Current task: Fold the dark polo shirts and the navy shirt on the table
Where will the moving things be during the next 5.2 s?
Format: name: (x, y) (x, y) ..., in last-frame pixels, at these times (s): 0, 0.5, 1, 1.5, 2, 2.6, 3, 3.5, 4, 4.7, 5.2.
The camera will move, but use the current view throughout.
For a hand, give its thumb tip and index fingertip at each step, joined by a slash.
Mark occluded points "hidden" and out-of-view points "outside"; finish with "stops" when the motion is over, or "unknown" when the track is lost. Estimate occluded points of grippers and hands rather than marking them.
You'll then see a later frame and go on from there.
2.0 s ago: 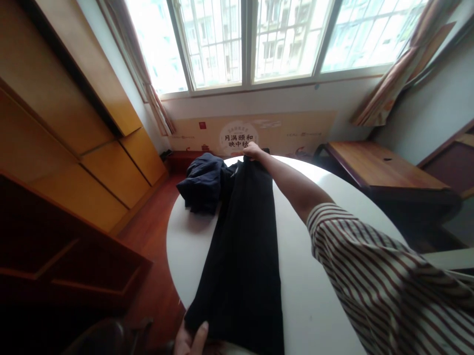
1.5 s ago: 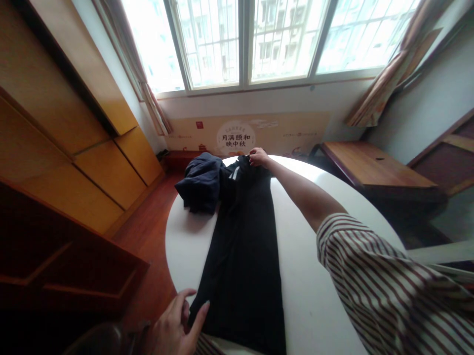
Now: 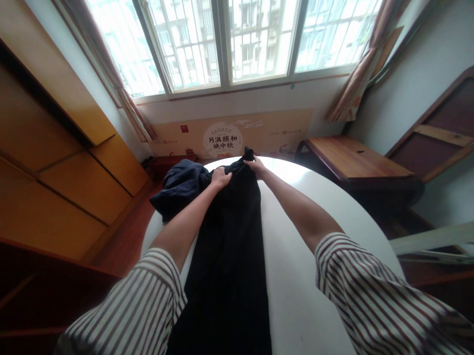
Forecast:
black polo shirt: (228, 251) (237, 240) (264, 240) (267, 245) (272, 259) (272, 253) (272, 251) (276, 256) (277, 258) (279, 261) (282, 269)
left hand: (231, 173)/(227, 171) (262, 153)/(261, 140) (259, 156)/(257, 157) (235, 272)/(228, 269) (226, 310)/(214, 315) (253, 198)/(247, 199) (247, 195)/(245, 197) (253, 260)/(234, 261) outside/(238, 333) (210, 340)/(234, 337) outside
right hand: (243, 161)/(245, 157) (293, 127)/(289, 120) (285, 147)/(288, 143) (290, 352)/(277, 303) outside outside/(244, 334) outside outside outside outside outside

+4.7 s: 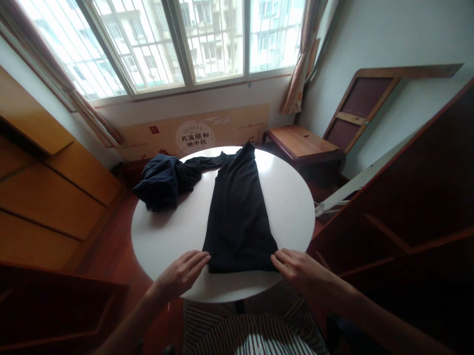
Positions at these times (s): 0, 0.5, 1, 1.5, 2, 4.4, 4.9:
black polo shirt: (239, 209) (242, 214) (242, 214) (247, 241) (241, 186) (243, 133) (239, 207)
left hand: (198, 267)/(213, 259) (203, 280)/(217, 274) (216, 252)/(228, 252) (212, 301)/(222, 295) (220, 155)/(220, 161) (220, 153)/(205, 137) (211, 233)/(220, 230)
right hand: (285, 266)/(274, 266) (299, 273)/(274, 263) (291, 272)/(276, 268) unknown

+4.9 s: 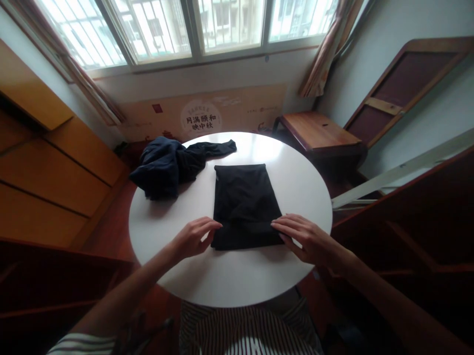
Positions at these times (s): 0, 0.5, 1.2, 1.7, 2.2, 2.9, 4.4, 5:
left hand: (212, 232)/(222, 229) (226, 216)/(230, 215) (229, 181)/(229, 173) (270, 213)/(271, 199) (255, 197)/(260, 192) (218, 175)/(217, 177) (275, 200)/(278, 202) (251, 184)/(251, 177)
right hand: (285, 236)/(269, 226) (273, 234)/(262, 231) (244, 201)/(247, 185) (259, 170)/(263, 174) (261, 167)/(262, 166) (221, 225)/(217, 206) (265, 165)/(269, 165) (265, 186)/(274, 191)

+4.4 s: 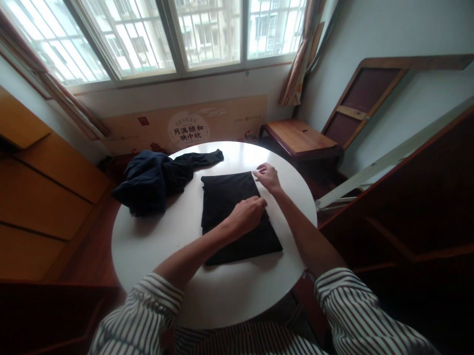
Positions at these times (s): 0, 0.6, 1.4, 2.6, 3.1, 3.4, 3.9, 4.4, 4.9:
black polo shirt: (236, 217) (237, 217) (237, 217) (235, 217) (233, 218) (235, 217) (237, 216) (235, 202) (225, 177)
left hand: (262, 206)/(265, 207) (239, 192)/(239, 184) (239, 192)/(239, 184) (239, 192)/(239, 185) (238, 191)/(239, 185) (210, 176)/(207, 172) (210, 175)/(208, 176) (211, 166)/(208, 163) (198, 211)/(207, 207)
right hand: (251, 172)/(255, 172) (252, 193)/(261, 197) (252, 213)/(260, 210) (257, 219)/(260, 219) (241, 255)/(247, 249) (249, 189)/(253, 188) (241, 175)/(246, 173) (248, 155)/(250, 156) (282, 197)/(272, 197)

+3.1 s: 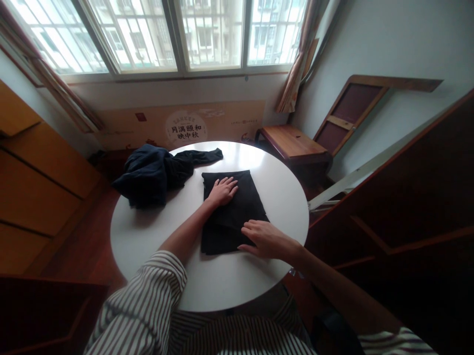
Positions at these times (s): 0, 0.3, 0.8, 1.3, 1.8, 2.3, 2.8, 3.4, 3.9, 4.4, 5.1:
black polo shirt: (233, 212) (233, 212) (234, 212) (233, 198) (230, 170) (232, 219) (231, 219) (231, 219) (231, 217) stops
left hand: (237, 187)/(238, 182) (211, 172)/(208, 168) (210, 171)/(208, 173) (213, 162)/(209, 160) (203, 201)/(213, 197) (206, 246)/(213, 243) (208, 179)/(205, 179) (204, 177)/(204, 178) (202, 177)/(203, 175) (211, 200)/(209, 190) (250, 252)/(252, 235)
right hand: (240, 245)/(246, 240) (248, 186)/(251, 186) (239, 173)/(245, 172) (248, 154)/(249, 155) (281, 190)/(272, 189) (264, 221)/(261, 222) (231, 178)/(239, 169) (228, 183)/(225, 175) (218, 196)/(218, 182) (222, 184)/(221, 178) (223, 176)/(222, 172)

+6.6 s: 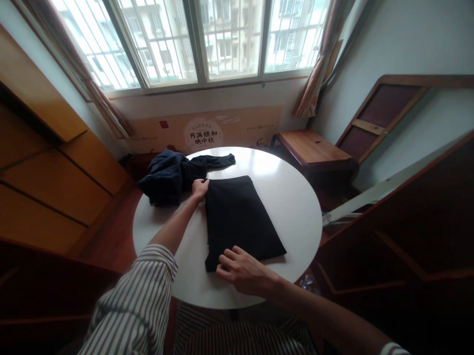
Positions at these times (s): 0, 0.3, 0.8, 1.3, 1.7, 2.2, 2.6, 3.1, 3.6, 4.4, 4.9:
black polo shirt: (239, 220) (239, 220) (238, 221) (238, 222) (241, 222) (277, 195) (277, 195) (265, 233) (260, 206) (256, 200) (253, 202)
left hand: (209, 181)/(209, 185) (210, 182)/(207, 180) (230, 197)/(232, 186) (224, 217)/(219, 203) (226, 216)/(222, 203) (264, 191)/(260, 185) (259, 223)/(266, 215) (231, 265)/(242, 260) (229, 192)/(231, 192) (248, 188)/(247, 180) (247, 195)/(245, 186)
right hand: (226, 274)/(221, 272) (224, 276)/(224, 276) (234, 262)/(229, 233) (257, 207)/(260, 201) (251, 203)/(253, 203) (292, 182)/(296, 180) (302, 210)/(302, 193) (309, 282)/(290, 256) (291, 197)/(283, 195) (272, 184)/(272, 186) (248, 192)/(250, 186)

